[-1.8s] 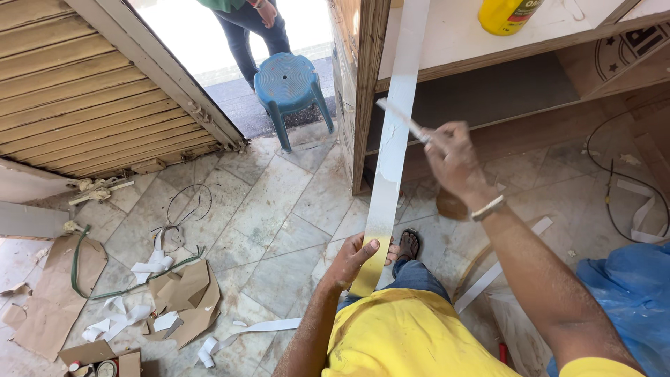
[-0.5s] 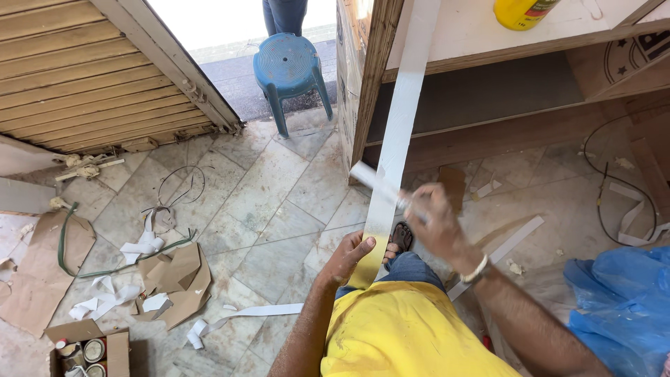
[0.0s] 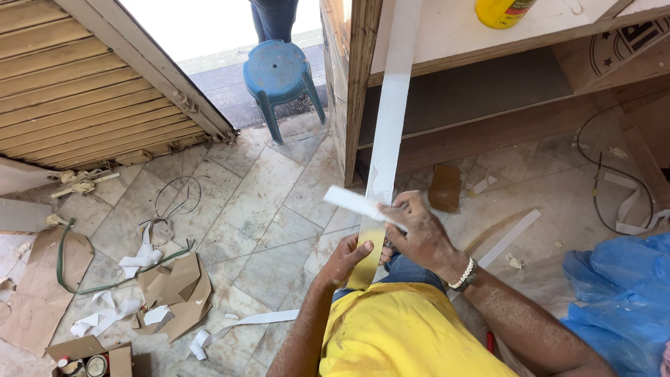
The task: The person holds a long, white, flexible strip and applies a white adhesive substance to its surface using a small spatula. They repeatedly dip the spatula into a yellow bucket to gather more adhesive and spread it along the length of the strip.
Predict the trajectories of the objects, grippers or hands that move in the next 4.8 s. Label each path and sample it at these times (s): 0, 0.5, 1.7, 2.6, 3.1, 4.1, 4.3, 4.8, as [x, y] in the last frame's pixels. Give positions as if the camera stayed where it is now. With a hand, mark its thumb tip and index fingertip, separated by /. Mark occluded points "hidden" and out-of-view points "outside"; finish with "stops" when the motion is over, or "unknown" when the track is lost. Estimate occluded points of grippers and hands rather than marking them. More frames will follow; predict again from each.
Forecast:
long white flexible strip: [388, 138] [388, 131] [405, 100] [412, 100] [411, 103] [417, 93] stops
small metal spatula: [368, 208] [357, 199] outside outside outside [446, 126] [449, 133] [450, 149]
left hand: [373, 243]/[385, 242] [370, 242]/[381, 242] [403, 212]/[407, 210] [410, 202]/[406, 193] [408, 191]/[406, 185] [417, 193]/[413, 187] [415, 195]/[412, 189] [413, 201]/[411, 195]
right hand: [391, 224]/[386, 205] [388, 212]/[380, 193] outside outside outside [466, 143]/[460, 125] [465, 151]/[462, 124] [475, 161]/[462, 157]

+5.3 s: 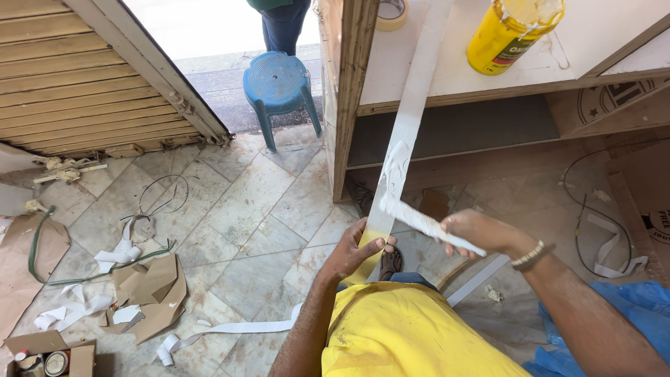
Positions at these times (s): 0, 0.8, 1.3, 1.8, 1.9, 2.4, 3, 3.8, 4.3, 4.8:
long white flexible strip: [403, 138] [383, 163] [379, 162] [380, 162] [380, 165] [380, 165] [385, 157] [395, 167] [405, 159] [403, 166]
small metal spatula: [429, 226] [397, 161] [404, 212] [402, 150] [387, 168] [388, 240] [384, 191] [414, 171] [391, 214] [412, 211]
left hand: [384, 242]/[385, 228] [355, 272]/[365, 243] [347, 268]/[356, 247] [352, 272]/[360, 248] [353, 273]/[361, 249] [350, 272]/[358, 247] [353, 279]/[364, 251] [370, 293]/[371, 261] [383, 289]/[379, 260] [380, 294]/[380, 264]
right hand: [445, 224]/[442, 241] [414, 179]/[412, 167] [412, 236]/[413, 223] [419, 167]/[417, 156] [405, 185]/[405, 174] [395, 263]/[398, 247] [400, 212]/[399, 196] [426, 196]/[427, 181] [399, 243]/[401, 227] [423, 240]/[423, 223]

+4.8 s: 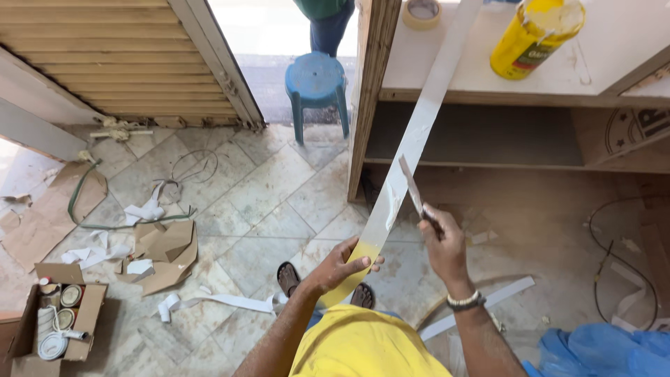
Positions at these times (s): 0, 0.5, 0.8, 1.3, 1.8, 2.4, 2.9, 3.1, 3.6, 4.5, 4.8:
long white flexible strip: [411, 149] [402, 164] [399, 166] [401, 161] [401, 158] [400, 154] [399, 163] [394, 168] [381, 171] [371, 185] [369, 185]
small metal spatula: [416, 197] [385, 211] [384, 236] [414, 179] [433, 161] [398, 189] [424, 182] [413, 181] [372, 232] [358, 217] [360, 268]
left hand: [370, 262]/[376, 240] [374, 265]/[379, 241] [367, 261]/[375, 240] [356, 262]/[368, 246] [354, 259]/[365, 246] [352, 260]/[363, 244] [355, 270]/[368, 253] [357, 272]/[368, 252] [338, 268]/[352, 248] [324, 292]/[339, 267] [321, 286]/[337, 266]
right hand: [421, 226]/[424, 210] [399, 233]/[399, 217] [392, 264]/[396, 246] [419, 211]/[424, 196] [440, 189]/[443, 179] [402, 218]/[405, 204] [434, 209]/[433, 199] [424, 201]/[422, 188] [376, 260]/[382, 242] [366, 248]/[371, 230] [365, 293]/[372, 276]

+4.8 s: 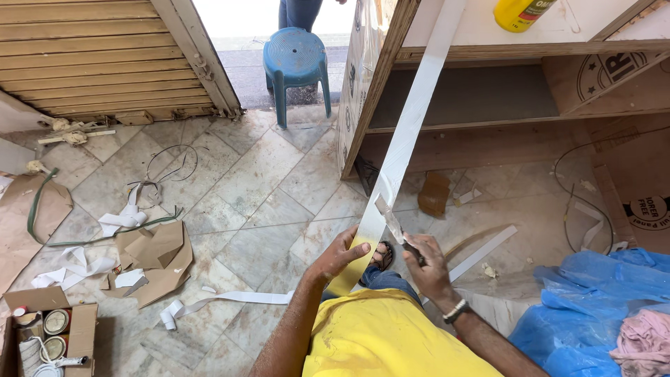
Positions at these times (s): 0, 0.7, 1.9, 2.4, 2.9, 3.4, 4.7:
long white flexible strip: [402, 145] [397, 153] [401, 144] [396, 162] [391, 166] [389, 170] [394, 141]
small metal spatula: [396, 228] [390, 196] [376, 224] [405, 190] [368, 210] [378, 194] [380, 243]
left hand: [371, 248]/[376, 229] [372, 255]/[373, 233] [364, 261]/[367, 240] [364, 260]/[369, 242] [362, 264]/[366, 246] [360, 265]/[363, 248] [348, 263]/[358, 232]
right hand: [406, 250]/[407, 234] [405, 218]/[404, 203] [389, 253]/[390, 234] [417, 217]/[417, 200] [387, 239]/[385, 219] [396, 224]/[394, 209] [390, 264]/[392, 245]

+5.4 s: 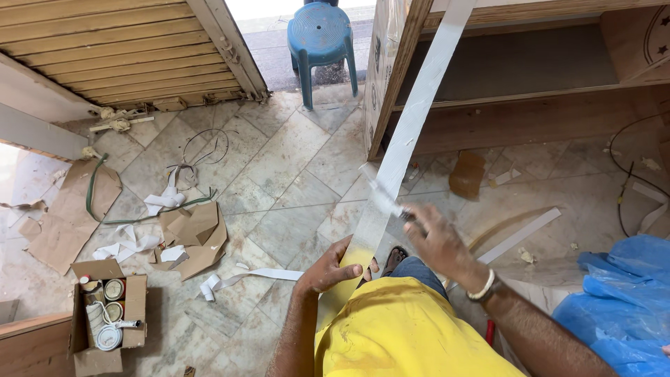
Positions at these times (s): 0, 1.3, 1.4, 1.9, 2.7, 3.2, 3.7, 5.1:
long white flexible strip: [398, 155] [411, 125] [415, 120] [431, 81] [462, 47] [458, 51] [456, 54] [470, 45]
small metal spatula: [389, 201] [464, 127] [518, 99] outside outside outside outside [497, 82]
left hand: [360, 272]/[372, 244] [366, 252]/[375, 224] [371, 247]/[380, 219] [384, 202]/[395, 188] [440, 133]/[441, 135] [441, 124]/[442, 123] [437, 123]/[440, 123] [452, 124]/[451, 122]
right hand: [407, 225]/[405, 208] [474, 166]/[475, 148] [520, 139]/[522, 124] outside outside outside outside [511, 92]/[504, 86]

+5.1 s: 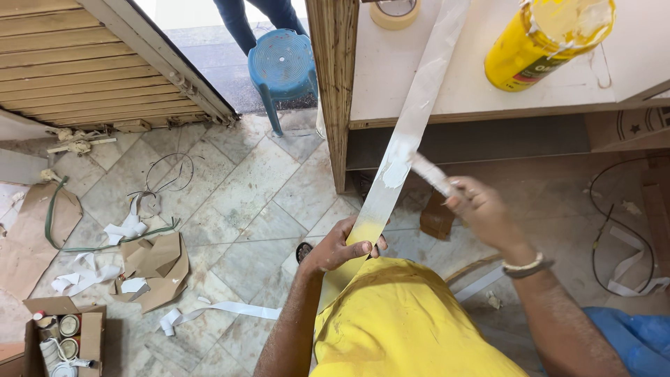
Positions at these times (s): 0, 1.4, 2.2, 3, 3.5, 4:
long white flexible strip: [401, 152] [358, 226] [357, 224] [357, 232] [347, 236] [354, 238]
small metal spatula: [438, 180] [431, 219] [367, 269] [373, 193] [392, 237] [360, 224]
left hand: [370, 249]/[380, 230] [330, 312]/[342, 289] [331, 321]/[344, 291] [334, 338]/[347, 300] [321, 334]/[336, 304] [335, 341]/[346, 311]
right hand: [450, 196]/[446, 184] [433, 248]/[411, 237] [369, 286]/[377, 267] [381, 226]/[386, 211] [397, 271]/[400, 258] [379, 245]/[380, 229]

